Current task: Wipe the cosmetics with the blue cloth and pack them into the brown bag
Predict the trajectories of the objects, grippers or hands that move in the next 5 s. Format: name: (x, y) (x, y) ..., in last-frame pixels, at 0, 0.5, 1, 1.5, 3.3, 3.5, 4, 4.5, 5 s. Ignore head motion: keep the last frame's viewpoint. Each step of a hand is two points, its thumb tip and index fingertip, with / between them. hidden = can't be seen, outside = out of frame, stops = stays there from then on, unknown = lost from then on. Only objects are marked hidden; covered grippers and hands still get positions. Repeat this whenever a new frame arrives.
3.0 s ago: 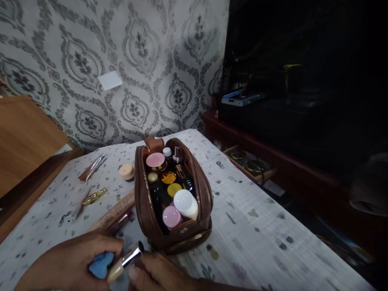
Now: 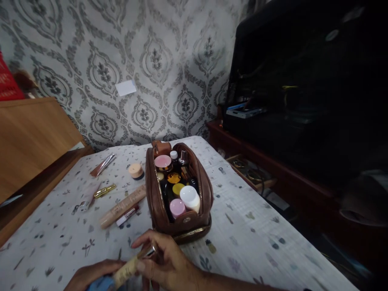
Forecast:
blue cloth: hidden hidden (138, 261) (127, 249) (119, 232) (114, 235) (114, 241) (112, 232) (120, 225)
beige tube with metallic cap: (133, 266) (179, 248) (167, 247) (142, 236) (135, 226) (121, 238) (124, 241) (124, 240) (186, 171)
right hand: (134, 274)/(132, 251) (203, 271)/(171, 245) (173, 252)/(157, 236) (138, 235)/(141, 237) unknown

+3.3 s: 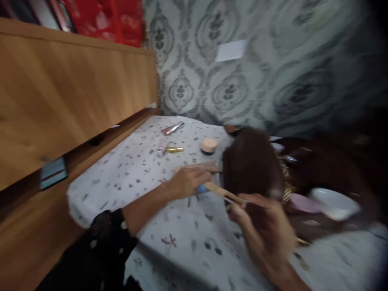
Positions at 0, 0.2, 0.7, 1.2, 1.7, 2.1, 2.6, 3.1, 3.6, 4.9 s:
blue cloth: (202, 188) (203, 189) (210, 194) (207, 186) (208, 184) (206, 182) stops
beige tube with metallic cap: (222, 193) (223, 196) (234, 201) (242, 201) outside (331, 133) (320, 141) (310, 149) (301, 155) (282, 157)
left hand: (214, 187)/(216, 184) (219, 192)/(218, 183) (225, 198)/(220, 187) (218, 186)/(222, 180) (216, 181)/(214, 179) (212, 180)/(211, 179) (210, 181)/(210, 179) (211, 180)/(210, 179) stops

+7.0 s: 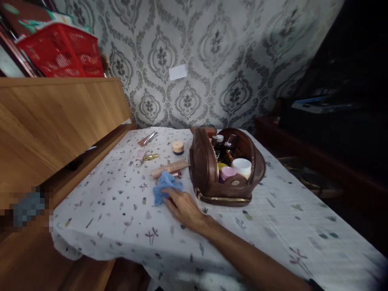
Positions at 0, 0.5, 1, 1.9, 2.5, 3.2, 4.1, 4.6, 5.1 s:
blue cloth: (165, 187) (166, 187) (164, 189) (164, 195) (165, 200) (166, 190) (166, 188) (174, 177) (180, 181)
small mauve cosmetic bottle: (176, 174) (176, 174) (176, 174) (174, 176) (170, 190) (172, 193) (177, 187) (169, 201) (196, 160)
right hand: (165, 198)/(160, 193) (164, 201)/(161, 199) (171, 194)/(167, 183) (170, 198)/(167, 200) (179, 195)/(172, 188) (176, 196)/(172, 190) (174, 195)/(182, 189) (180, 194)/(173, 186) (196, 161)/(198, 156)

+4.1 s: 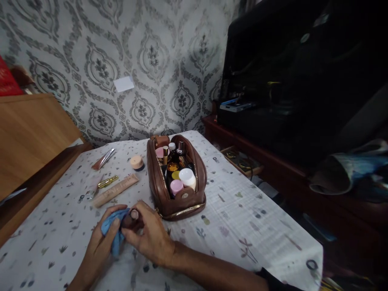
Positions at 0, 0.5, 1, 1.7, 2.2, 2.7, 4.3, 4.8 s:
blue cloth: (115, 226) (119, 211) (132, 209) (136, 217) (137, 219) (139, 219) hidden (100, 187)
small mauve cosmetic bottle: (131, 217) (114, 244) (132, 180) (176, 143) (177, 152) (177, 152) (187, 159) (187, 159)
left hand: (119, 215)/(123, 209) (121, 192)/(129, 202) (134, 188)/(138, 202) (142, 196)/(142, 209) (145, 200)/(144, 212) (146, 202)/(146, 212) unknown
right hand: (124, 233)/(131, 223) (118, 240)/(111, 230) (130, 192)/(132, 184) (178, 149)/(177, 139) (180, 153)/(182, 155) (180, 156)/(182, 157) unknown

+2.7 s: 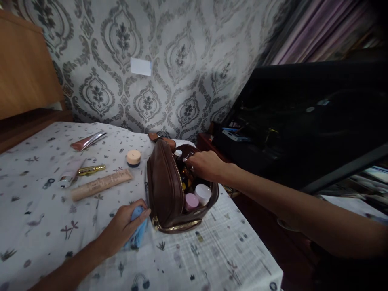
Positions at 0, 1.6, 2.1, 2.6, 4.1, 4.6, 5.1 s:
blue cloth: (138, 227) hidden (86, 175) (95, 181) (90, 173) (40, 164) (54, 182)
small mauve cosmetic bottle: (187, 161) (193, 169) stops

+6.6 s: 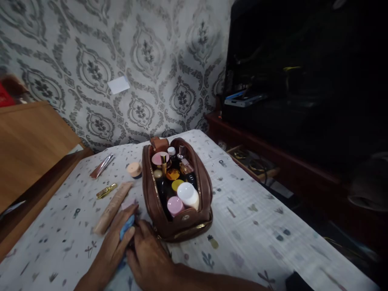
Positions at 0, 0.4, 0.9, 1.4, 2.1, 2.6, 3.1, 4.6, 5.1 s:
blue cloth: (127, 229) (130, 207) (105, 212) (101, 213) (96, 214) (117, 222) (113, 227) (85, 250) (103, 261)
pink tube with silver cap: (127, 228) (128, 236) (117, 229) (113, 228) (110, 240) (119, 246) (121, 240) (106, 257) (116, 251)
left hand: (132, 226)/(135, 207) (136, 200)/(136, 197) (119, 193)/(118, 197) unknown
right hand: (126, 254)/(126, 226) (121, 263)/(122, 231) (125, 274)/(117, 239) (120, 261)/(117, 227) (105, 259)/(109, 239) (109, 251)/(114, 237) (121, 234)/(123, 245) (115, 268)/(118, 228) (97, 280)/(105, 251)

